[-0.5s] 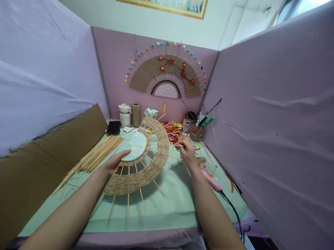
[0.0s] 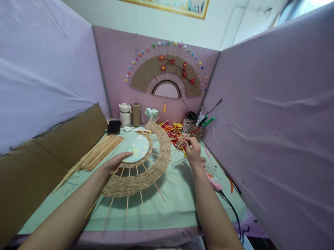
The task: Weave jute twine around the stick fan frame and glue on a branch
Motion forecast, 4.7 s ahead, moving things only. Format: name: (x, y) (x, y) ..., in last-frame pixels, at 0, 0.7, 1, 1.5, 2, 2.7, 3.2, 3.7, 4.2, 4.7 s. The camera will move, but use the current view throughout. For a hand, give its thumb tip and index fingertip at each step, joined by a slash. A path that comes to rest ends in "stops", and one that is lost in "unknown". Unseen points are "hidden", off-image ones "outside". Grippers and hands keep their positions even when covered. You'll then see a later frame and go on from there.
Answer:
woven stick fan frame: (143, 158) (146, 165) (146, 166) (149, 170) (149, 180) (149, 187) (149, 188) (152, 189) stops
loose strand of jute twine: (182, 140) (183, 139) (180, 141) (180, 142) (185, 140) (191, 138) (181, 141) (177, 141) (172, 145) (173, 143)
left hand: (134, 154)/(136, 154) (137, 159)/(138, 161) (137, 160)/(138, 162) (139, 164)/(142, 165) (138, 171)/(145, 169) (139, 176)/(146, 175) (138, 176)/(146, 175) (139, 182)/(150, 177) (162, 143)/(166, 144) (165, 143)/(169, 143)
right hand: (184, 140)/(183, 141) (184, 140)/(182, 141) (179, 142)/(179, 145) (179, 142)/(179, 145) (186, 139)/(184, 141) (193, 138)/(191, 137) (181, 141)/(181, 143) (177, 142)/(176, 143) (172, 146)/(171, 147) (174, 145)/(172, 145)

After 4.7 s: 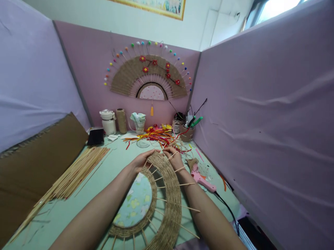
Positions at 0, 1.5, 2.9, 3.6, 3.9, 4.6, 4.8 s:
woven stick fan frame: (147, 207) (139, 210) (140, 209) (140, 202) (141, 198) (138, 205) (138, 206)
ball of jute twine: hidden (222, 179) (144, 130) (135, 126) (121, 131) (130, 130) (130, 130)
loose strand of jute twine: (163, 150) (153, 149) (146, 148) (143, 148) (144, 148) (147, 148) (147, 147)
left hand: (155, 150)/(159, 151) (144, 148)/(149, 147) (145, 154)/(146, 154) (144, 153)/(146, 154) (143, 154)/(145, 154) (143, 153)/(146, 153) (143, 154)/(146, 151)
right hand: (164, 151)/(162, 151) (152, 153)/(152, 152) (146, 130)/(147, 121) (132, 123)/(139, 119) (117, 132)/(120, 127) (140, 130)/(138, 133) (153, 135)/(148, 142)

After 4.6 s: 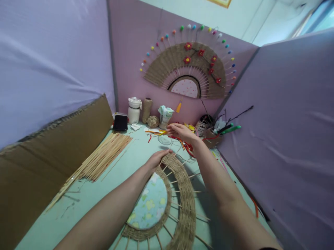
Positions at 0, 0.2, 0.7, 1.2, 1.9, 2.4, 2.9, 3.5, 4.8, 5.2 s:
woven stick fan frame: (162, 206) (162, 208) (162, 206) (161, 206) (159, 207) (153, 210) stops
loose strand of jute twine: (175, 146) (176, 146) (181, 144) (175, 136) (174, 145) (191, 152) (170, 146) (170, 155) (178, 143) (177, 150)
left hand: (170, 151)/(172, 151) (171, 152)/(174, 150) (169, 149)/(173, 146) (169, 150)/(171, 146) (170, 147)/(171, 149) (163, 146)/(163, 145) (162, 146)/(165, 146) (163, 147)/(164, 147) (157, 143)/(162, 146) (158, 144)/(162, 145)
right hand: (170, 125)/(166, 128) (184, 134)/(176, 140) (181, 137)/(174, 146) (176, 136)/(175, 135) (173, 145)/(174, 147) (192, 152)/(194, 156) (175, 148)/(168, 145) (171, 156)/(168, 158) (179, 143)/(179, 145) (180, 149)/(178, 151)

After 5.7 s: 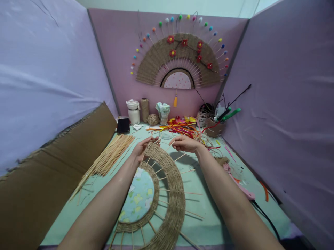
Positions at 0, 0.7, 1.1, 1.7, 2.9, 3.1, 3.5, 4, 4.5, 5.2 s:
woven stick fan frame: (150, 198) (150, 201) (148, 200) (145, 195) (156, 175) (158, 172) (157, 169) (152, 163) (152, 157) (149, 150)
loose strand of jute twine: (169, 144) (171, 153) (177, 149) (173, 148) (182, 144) (184, 142) (183, 142) (184, 141) (189, 138) (183, 143)
left hand: (152, 139)/(153, 138) (153, 146)/(153, 140) (150, 147)/(149, 139) (140, 141)/(139, 135) (149, 149)/(153, 147) (154, 154)/(156, 150) (152, 152)/(154, 147) (147, 148)/(150, 144) (144, 145)/(148, 142) (140, 141)/(144, 138)
right hand: (172, 145)/(170, 145) (176, 148)/(172, 155) (178, 147)/(178, 151) (181, 143)/(174, 149) (183, 143)/(182, 144) (186, 141)/(184, 142) (190, 137)/(184, 142) (191, 136)/(185, 144) (193, 136)/(186, 140) (192, 136)/(183, 145)

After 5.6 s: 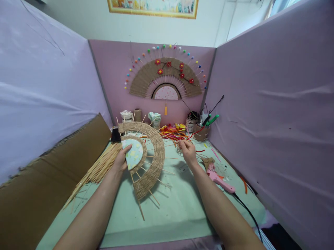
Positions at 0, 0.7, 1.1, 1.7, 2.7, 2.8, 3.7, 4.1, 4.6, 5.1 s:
woven stick fan frame: (141, 154) (136, 147) (134, 146) (132, 145) (133, 141) (132, 140) (135, 135) (140, 137) (135, 138) (134, 139)
loose strand of jute twine: (177, 142) (166, 152) (167, 150) (168, 153) (165, 155) (164, 154) (176, 158) (183, 154) (171, 163) (171, 168)
left hand: (133, 147)/(135, 143) (127, 144)/(128, 140) (125, 144)/(127, 139) (124, 143)/(125, 139) (135, 147)/(138, 140) (133, 147)/(136, 140) (138, 140)/(138, 134) (142, 142)/(143, 136) (142, 142)/(140, 137) (142, 143)/(139, 138)
right hand: (180, 140)/(176, 145) (169, 147)/(165, 154) (171, 147)/(166, 151) (170, 153)/(168, 156) (167, 154)/(165, 158) (169, 153)/(164, 156) (180, 161)/(176, 159) (192, 155)/(184, 153) (174, 166)/(170, 164) (173, 169)/(171, 171)

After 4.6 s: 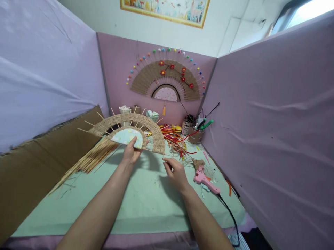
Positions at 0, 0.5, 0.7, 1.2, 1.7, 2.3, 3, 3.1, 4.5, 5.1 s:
woven stick fan frame: (130, 132) (130, 133) (129, 133) (130, 133) (130, 133) (136, 134) (129, 139) (129, 140) (133, 144) (133, 144)
loose strand of jute twine: (163, 160) (162, 164) (163, 163) (164, 164) (164, 166) (169, 162) (156, 160) (154, 158) (161, 157) (161, 157)
left hand: (137, 137)/(135, 132) (137, 138)/(135, 133) (136, 138)/(134, 133) (136, 138)/(134, 133) (136, 138)/(134, 132) (139, 139)/(140, 134) (127, 142)/(130, 137) (127, 143)/(130, 137) (127, 146)/(132, 140) (127, 149)/(132, 142)
right hand: (165, 163)/(162, 160) (164, 165)/(161, 167) (164, 166)/(162, 167) (166, 165)/(164, 168) (166, 167)/(165, 169) (171, 160)/(171, 165) (157, 160)/(159, 161) (155, 159)/(156, 160) (162, 156)/(163, 157) (162, 157)/(162, 156)

